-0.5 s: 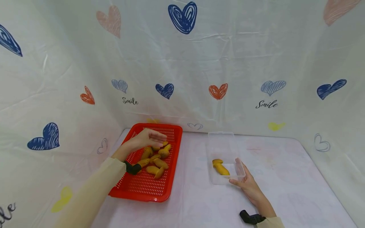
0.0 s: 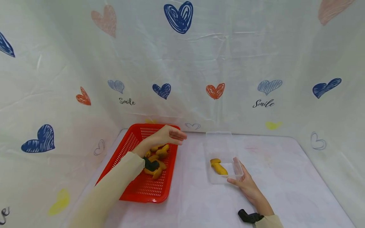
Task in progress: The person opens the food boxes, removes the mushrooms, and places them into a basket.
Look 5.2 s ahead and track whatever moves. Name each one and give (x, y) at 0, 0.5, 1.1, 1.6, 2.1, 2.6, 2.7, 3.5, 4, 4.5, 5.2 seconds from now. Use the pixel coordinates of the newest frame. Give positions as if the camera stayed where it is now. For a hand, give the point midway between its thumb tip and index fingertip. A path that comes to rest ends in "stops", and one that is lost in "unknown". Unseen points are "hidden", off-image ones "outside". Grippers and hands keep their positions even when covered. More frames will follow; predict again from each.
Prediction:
yellow toy mushroom: (218, 167) (218, 167) (218, 167) (218, 167) (221, 170) (221, 170) (221, 170) (222, 170) (222, 170) (223, 170) (226, 170)
left hand: (183, 141) (207, 147) (220, 163) (223, 168) (224, 172) (225, 173) (225, 173) (223, 174) (224, 174) (225, 176) (229, 175)

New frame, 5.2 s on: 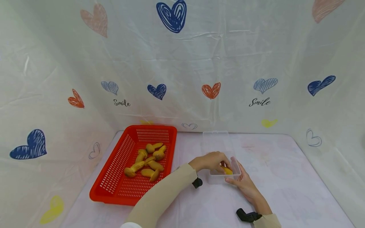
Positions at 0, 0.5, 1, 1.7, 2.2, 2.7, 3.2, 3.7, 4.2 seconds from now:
yellow toy mushroom: (224, 170) (224, 168) (223, 163) (199, 160) (171, 162) (149, 175) (138, 177) (136, 180) (135, 182)
left hand: (227, 174) (230, 172) (230, 166) (207, 161) (178, 162) (156, 175) (144, 177) (142, 181) (142, 184)

